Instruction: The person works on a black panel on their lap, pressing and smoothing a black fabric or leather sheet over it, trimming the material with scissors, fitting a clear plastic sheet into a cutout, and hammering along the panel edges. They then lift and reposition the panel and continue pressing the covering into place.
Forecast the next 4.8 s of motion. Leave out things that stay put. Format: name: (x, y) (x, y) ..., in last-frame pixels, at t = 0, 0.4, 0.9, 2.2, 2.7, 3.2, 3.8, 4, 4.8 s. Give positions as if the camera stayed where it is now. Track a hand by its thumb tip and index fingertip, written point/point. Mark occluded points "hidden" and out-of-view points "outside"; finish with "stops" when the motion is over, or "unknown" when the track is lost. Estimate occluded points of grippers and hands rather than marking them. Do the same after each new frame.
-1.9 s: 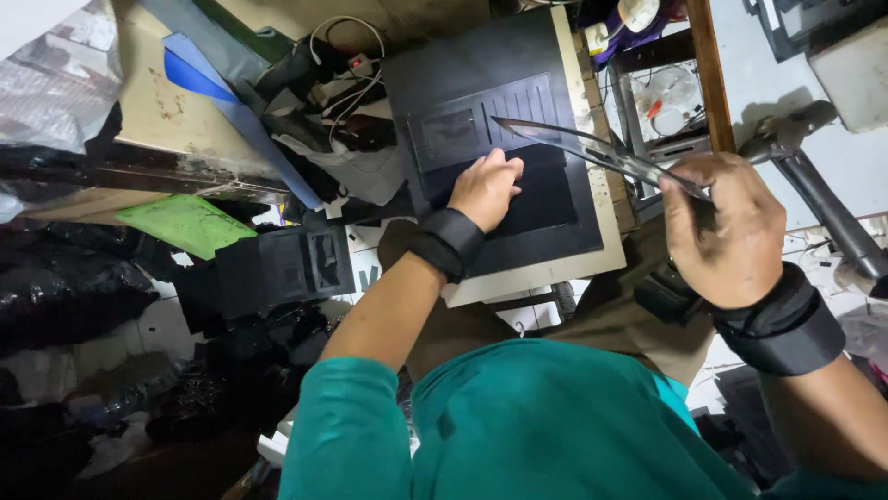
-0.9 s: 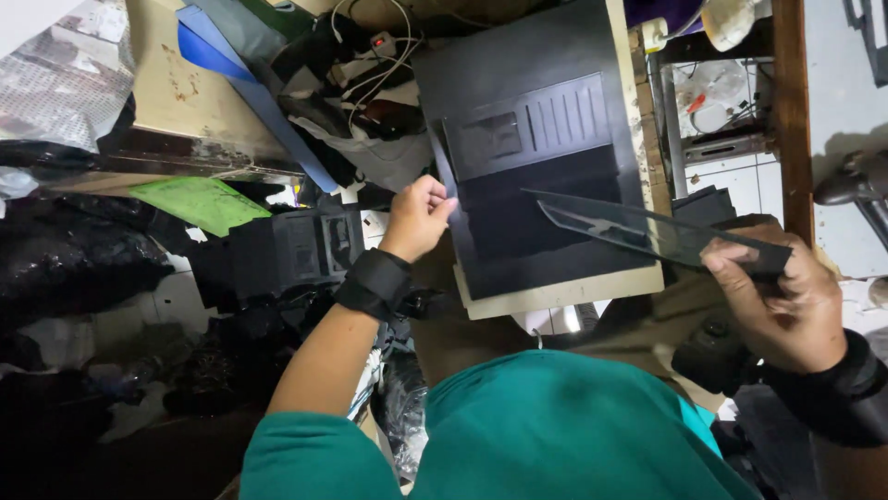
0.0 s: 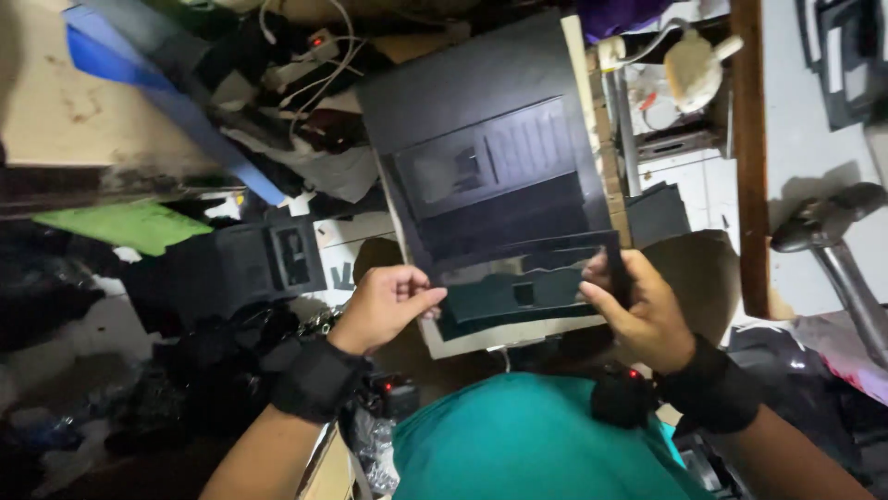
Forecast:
clear plastic window panel with black frame: (527, 282) (515, 274) stops
left hand: (441, 293)/(435, 292) (435, 277)/(432, 289) (437, 278)/(434, 290) (437, 283)/(429, 292) (431, 274)/(421, 294) stops
right hand: (588, 285)/(592, 265) (599, 252)/(598, 244) (595, 249)/(597, 228) (594, 251)/(582, 228) (597, 244)/(587, 220) (596, 244)/(586, 219) (605, 253)/(587, 226) (599, 253)/(587, 235) (595, 252)/(583, 232)

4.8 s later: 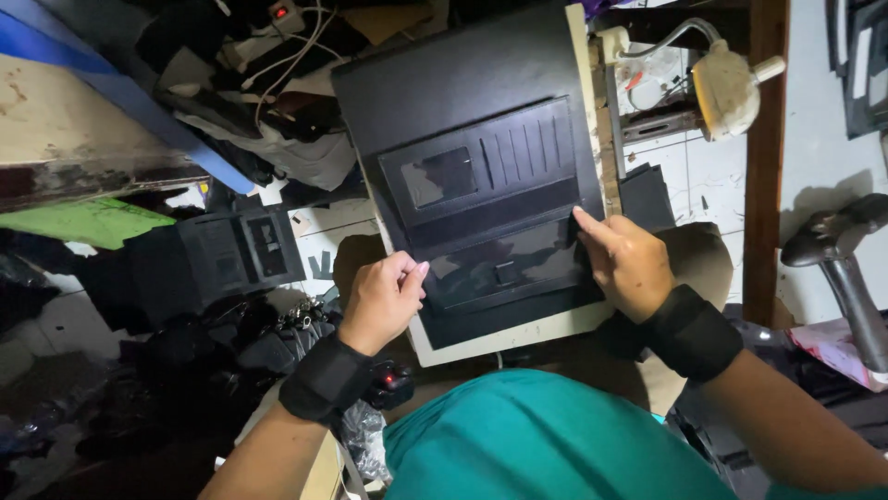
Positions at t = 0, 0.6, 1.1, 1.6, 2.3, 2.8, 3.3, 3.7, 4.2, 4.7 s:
clear plastic window panel with black frame: (502, 264) (484, 289) (513, 276) (489, 302) (475, 349) stops
left hand: (424, 268)/(418, 283) (430, 266)/(411, 282) (434, 283)/(425, 249) (443, 292)/(434, 256) (476, 298)/(493, 276) (458, 294)/(474, 269) (447, 290)/(435, 240) (457, 273)/(448, 232) (524, 233)/(549, 207) (524, 235)/(545, 209)
right hand: (586, 238)/(574, 218) (592, 235)/(579, 208) (581, 241)/(575, 209) (598, 243)/(575, 208) (549, 283)/(530, 264) (567, 271)/(546, 253) (573, 236)/(572, 196) (582, 237)/(584, 189) (772, 254)/(823, 239) (819, 269)/(853, 231)

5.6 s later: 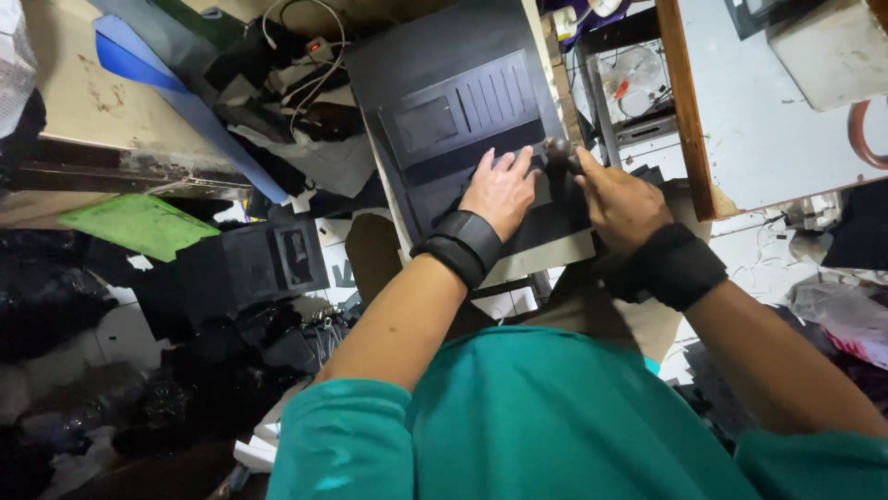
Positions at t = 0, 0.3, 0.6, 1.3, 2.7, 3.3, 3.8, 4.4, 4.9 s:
hammer with dark handle: (572, 167) (574, 194) (570, 216) (514, 245) (420, 268) (405, 227) (525, 187) (775, 139) hidden
left hand: (532, 188)/(536, 171) (532, 187)/(535, 170) (528, 186)/(534, 169) (470, 200)/(476, 179) (424, 236)/(418, 201) (443, 282)/(437, 251) (435, 273)/(438, 245) (494, 259)/(493, 264) (507, 285)/(507, 283)
right hand: (579, 182)/(577, 147) (594, 213)/(579, 174) (591, 235)/(573, 196) (548, 242)/(522, 216) (477, 259)/(450, 237) (454, 223)/(439, 198) (550, 195)/(536, 161) (757, 148)/(765, 102) unknown

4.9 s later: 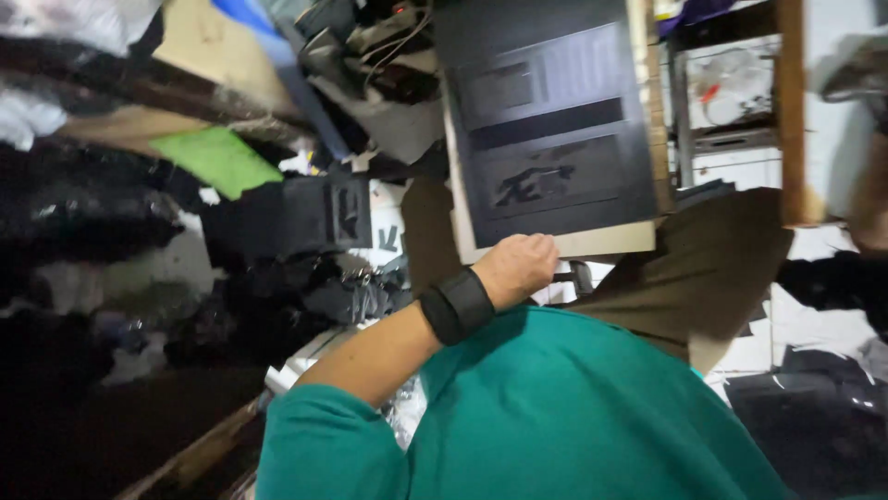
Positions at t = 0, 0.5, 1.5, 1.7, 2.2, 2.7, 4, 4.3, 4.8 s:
black leather cover with card slots: (544, 100) (544, 100) (544, 100) (544, 100) (544, 100) (535, 105) (268, 259) (233, 292) (232, 265)
left hand: (546, 261)/(546, 259) (485, 256)/(491, 239) (480, 228)/(487, 191) (488, 237)/(493, 193) (527, 228)/(528, 218) (541, 224)/(539, 207) (162, 303)/(145, 320) (115, 320)/(106, 327) (286, 279)/(278, 284)

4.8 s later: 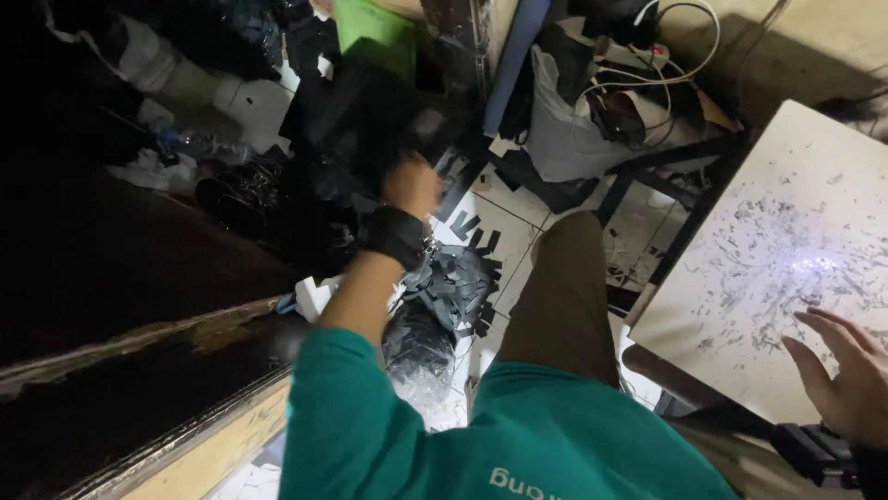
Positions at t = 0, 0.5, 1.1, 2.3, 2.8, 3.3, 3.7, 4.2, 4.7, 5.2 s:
black leather cover with card slots and lining flap: hidden hidden outside (634, 496) outside outside outside outside outside (775, 404)
left hand: (434, 184)/(419, 181) (628, 232)/(603, 236) outside unknown
right hand: (790, 340)/(801, 313) (874, 466)/outside outside outside outside outside outside outside outside outside

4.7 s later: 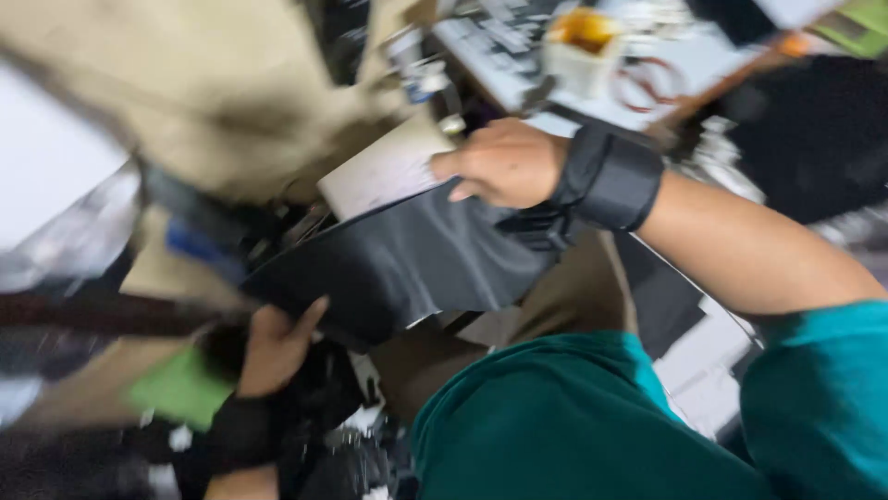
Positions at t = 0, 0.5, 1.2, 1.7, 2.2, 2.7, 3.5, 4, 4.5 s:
black leather cover with card slots and lining flap: (402, 264) (398, 279) (402, 280) (401, 286) (398, 246) (407, 247) (421, 258) (421, 259) (414, 231)
scissors with red-orange handles: (641, 81) (641, 81) (641, 81) (641, 81) (641, 81) (641, 81) (644, 101) (672, 138) (703, 179)
left hand: (322, 297)/(319, 285) (326, 314)/(325, 322) (334, 344)/(296, 299) (342, 328)/(343, 321) (391, 285)/(384, 297) (352, 243)/(337, 236) (388, 312)/(376, 317) (399, 319)/(382, 331) (452, 252)/(445, 240)
right hand: (455, 196)/(438, 174) (420, 208)/(413, 193) (474, 283)/(464, 271) (457, 244)/(445, 235) (423, 186)/(380, 154) (489, 252)/(478, 236) (634, 119)/(649, 99) unknown

